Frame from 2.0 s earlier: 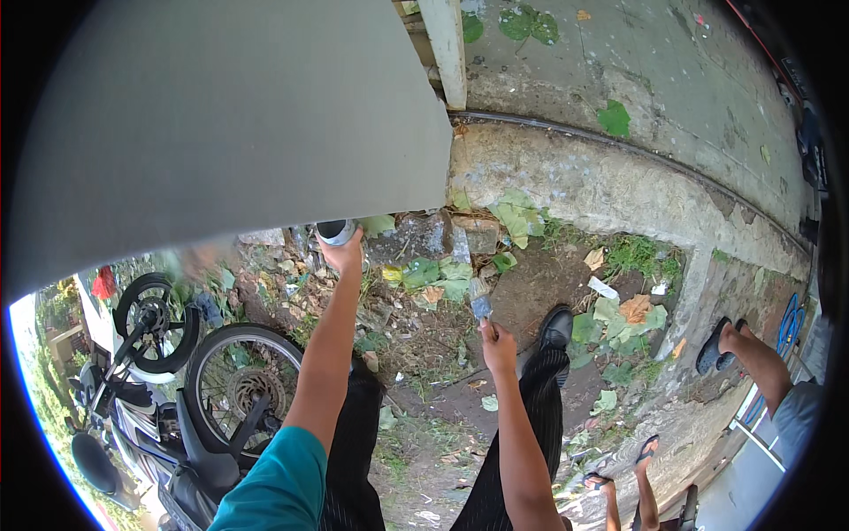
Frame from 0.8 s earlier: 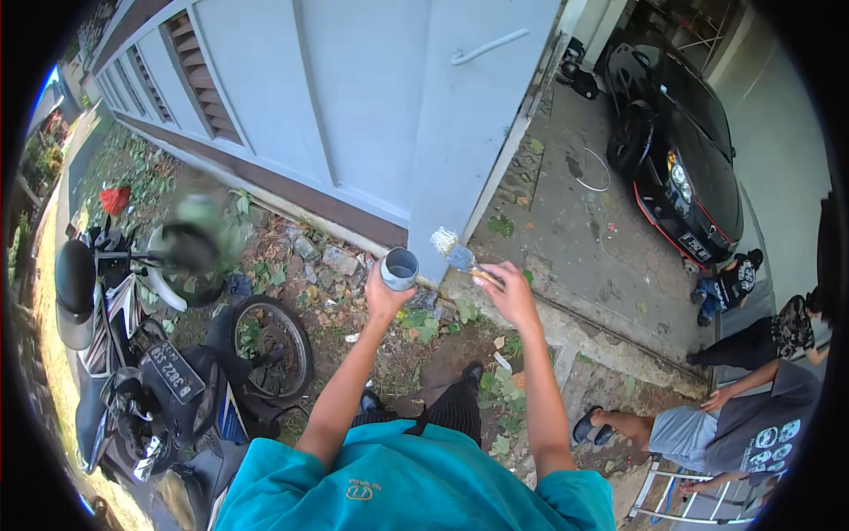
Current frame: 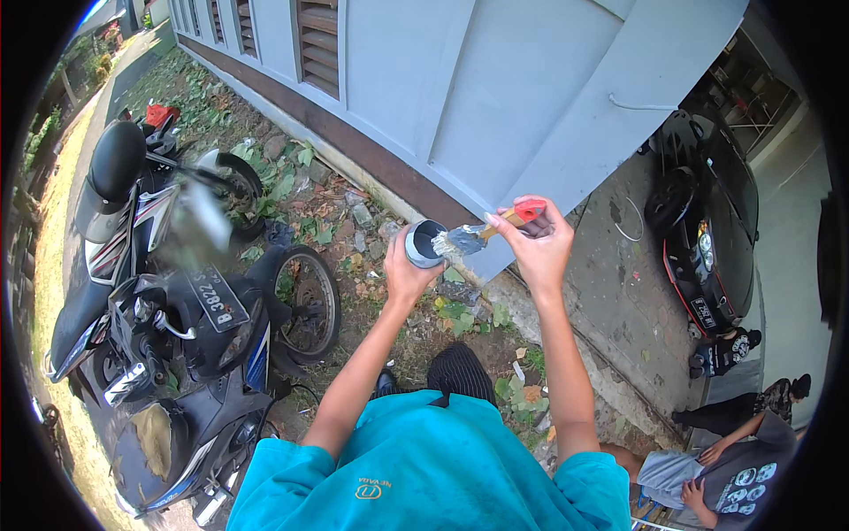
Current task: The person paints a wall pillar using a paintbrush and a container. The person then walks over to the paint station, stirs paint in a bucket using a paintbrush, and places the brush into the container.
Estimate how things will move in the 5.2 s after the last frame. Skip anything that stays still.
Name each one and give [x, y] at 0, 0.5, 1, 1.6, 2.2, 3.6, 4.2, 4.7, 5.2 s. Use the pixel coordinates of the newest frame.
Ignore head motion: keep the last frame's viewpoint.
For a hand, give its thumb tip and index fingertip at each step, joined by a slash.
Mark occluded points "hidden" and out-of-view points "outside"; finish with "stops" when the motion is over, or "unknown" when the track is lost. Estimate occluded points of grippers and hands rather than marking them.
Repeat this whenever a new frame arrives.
small gray paint container: [426, 244] [411, 235] [406, 226] [404, 203] [426, 192] [490, 213] [495, 222] [489, 218] [477, 208]
paintbrush with red-tipped wooden handle: [480, 232] [447, 194] [435, 184] [436, 159] [468, 171] [526, 222] [592, 197] [592, 180] [578, 198]
left hand: [439, 261]/[413, 228] [426, 245]/[400, 219] [422, 230]/[395, 211] [418, 215]/[393, 189] [436, 209]/[424, 178] [494, 232]/[489, 197] [509, 240]/[493, 214] [503, 235]/[486, 208] [490, 225]/[474, 198]
right hand: [495, 217]/[516, 201] [446, 191]/[455, 178] [428, 186]/[431, 175] [432, 156]/[443, 149] [494, 164]/[506, 169] [538, 235]/[539, 241] [590, 213]/[588, 217] [590, 193]/[587, 200] [570, 210]/[568, 217]

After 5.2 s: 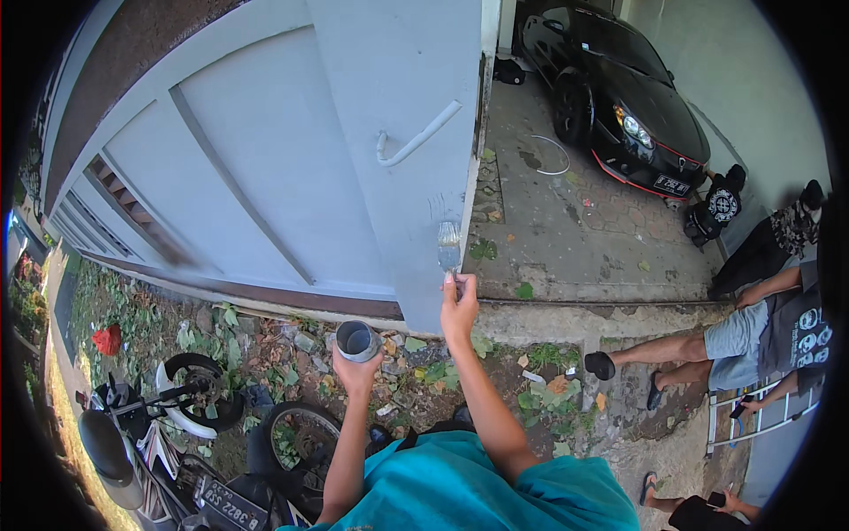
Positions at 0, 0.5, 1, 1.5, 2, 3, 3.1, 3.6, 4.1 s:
small gray paint container: [356, 341] [334, 337] [328, 338] [330, 336] [331, 342] [318, 349] [315, 350] [316, 353] [314, 364]
paintbrush with red-tipped wooden handle: [450, 255] [453, 224] [449, 220] [458, 224] [448, 207] [458, 225] [460, 219] [469, 212] [459, 253]
left hand: [379, 349]/[348, 333] [354, 349]/[329, 328] [349, 353]/[322, 331] [350, 350]/[321, 328] [350, 355]/[323, 335] [338, 361]/[313, 340] [335, 361]/[310, 341] [336, 365]/[310, 345] [333, 375]/[308, 355]
right hand: [447, 278]/[452, 283] [445, 257]/[451, 244] [447, 251]/[449, 242] [459, 253]/[455, 247] [446, 238]/[461, 228] [463, 249]/[468, 257] [464, 239]/[471, 246] [472, 238]/[465, 229] [459, 271]/[455, 266]

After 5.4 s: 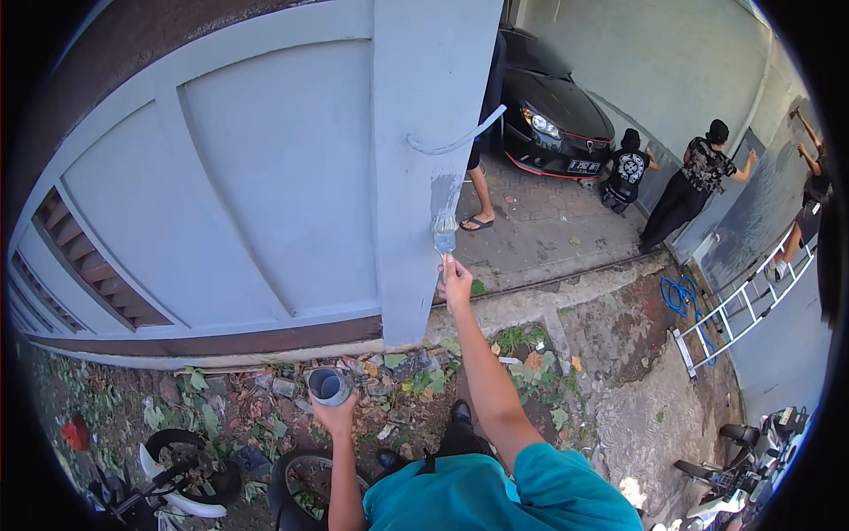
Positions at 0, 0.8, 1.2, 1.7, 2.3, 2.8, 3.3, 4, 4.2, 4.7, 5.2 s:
small gray paint container: [328, 386] [339, 381] [340, 383] [329, 385] [328, 379] [346, 368] [342, 378] [316, 407] [311, 419] [326, 460] [347, 491]
paintbrush with red-tipped wooden handle: [444, 240] [474, 220] [440, 239] [442, 206] [442, 210] [434, 234] [439, 201] [465, 328] [449, 345] [387, 363] [436, 376]
left hand: [353, 390]/[321, 381] [362, 387]/[332, 373] [364, 389]/[331, 377] [354, 390]/[320, 378] [353, 382]/[320, 373] [373, 369]/[338, 363] [368, 377]/[335, 370] [339, 409]/[308, 399] [333, 419]/[301, 412] [347, 450]/[312, 456] [361, 474]/[335, 491]
right hand: [451, 254]/[439, 260] [472, 244]/[475, 240] [448, 267]/[453, 245] [448, 225]/[448, 220] [450, 231]/[447, 228] [447, 254]/[447, 249] [447, 224]/[443, 222] [474, 338]/[465, 346] [459, 353]/[455, 364] [395, 369]/[392, 357] [446, 379]/[451, 385]

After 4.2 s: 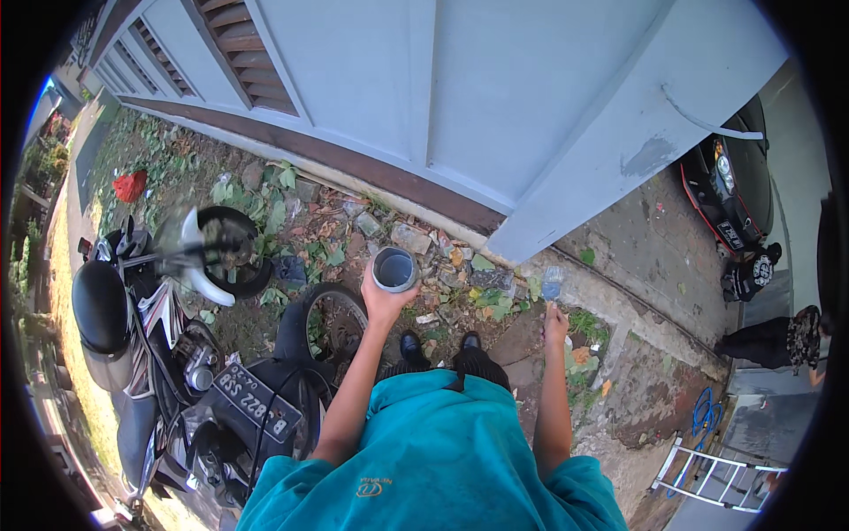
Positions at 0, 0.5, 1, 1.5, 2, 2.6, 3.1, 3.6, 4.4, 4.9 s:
small gray paint container: [394, 269] [380, 316] [375, 357] [397, 283] [376, 359] outside outside outside outside outside
paintbrush with red-tipped wooden handle: [550, 288] [491, 264] [511, 304] [494, 288] [476, 271] [418, 357] outside outside outside outside
left hand: [415, 282]/[389, 256] [406, 319]/[368, 305] [401, 350]/[364, 350] [426, 285]/[381, 273] [407, 354]/[358, 351] outside outside outside outside outside
right hand: [554, 302]/[542, 308] [494, 274]/[497, 262] [517, 313]/[516, 322] [545, 318]/[544, 324] [482, 278]/[487, 286] [428, 361]/[434, 359] outside outside outside outside

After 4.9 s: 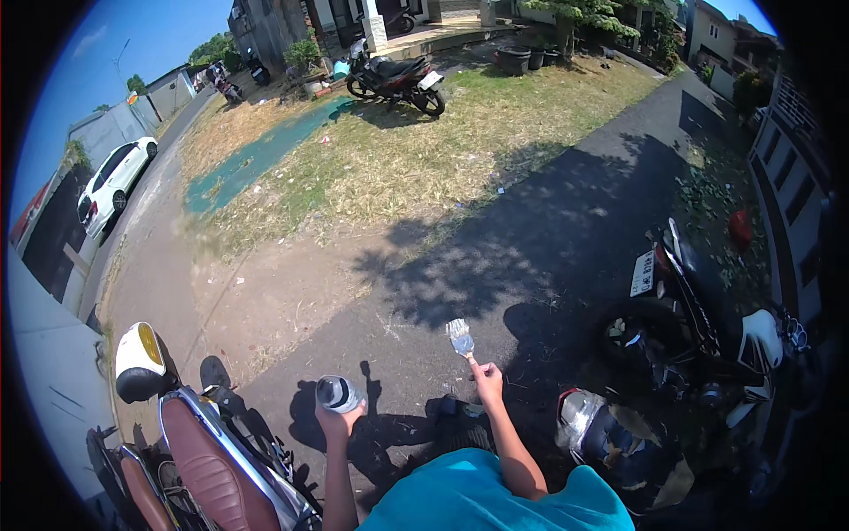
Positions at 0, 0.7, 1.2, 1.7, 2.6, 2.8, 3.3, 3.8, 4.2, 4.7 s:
small gray paint container: [337, 394] [500, 228] [588, 184] [617, 226] [615, 302] [605, 303] [548, 367] [501, 473] outside outside
paintbrush with red-tipped wooden handle: [463, 344] [572, 292] [609, 317] [591, 354] [527, 441] [489, 414] [417, 406] [357, 465] outside outside
left hand: [363, 404]/[336, 387] [509, 243]/[498, 220] [587, 197]/[594, 180] [611, 238]/[626, 224] [596, 309]/[622, 308] [584, 307]/[610, 311] [523, 355]/[552, 380] [472, 460]/[504, 481] [489, 526]/outside outside
right hand: [471, 361]/[476, 372] [569, 304]/[564, 311] [601, 319]/[591, 322] [577, 354]/[572, 354] [509, 421]/[512, 423] [476, 394]/[479, 396] [408, 383]/[416, 382] [347, 441]/[356, 441] outside/[381, 530] outside

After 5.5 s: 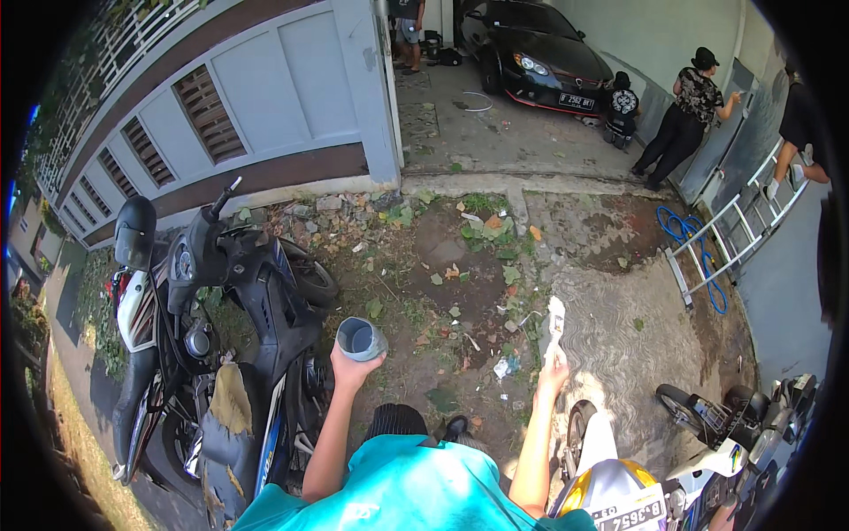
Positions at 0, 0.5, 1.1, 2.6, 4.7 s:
small gray paint container: [359, 339] [401, 192] [434, 110] [420, 64] [366, 60]
paintbrush with red-tipped wooden handle: [556, 325] [513, 220] hidden [423, 30] hidden
left hand: [384, 356]/[360, 330] [417, 199]/[400, 187] [445, 115]/[432, 109] [428, 64]/[416, 64] [369, 59]/[363, 60]
right hand: [552, 350]/[551, 347] [515, 232]/[520, 232] [545, 237]/[549, 245] [430, 30]/[429, 30] [438, 73]/[441, 74]

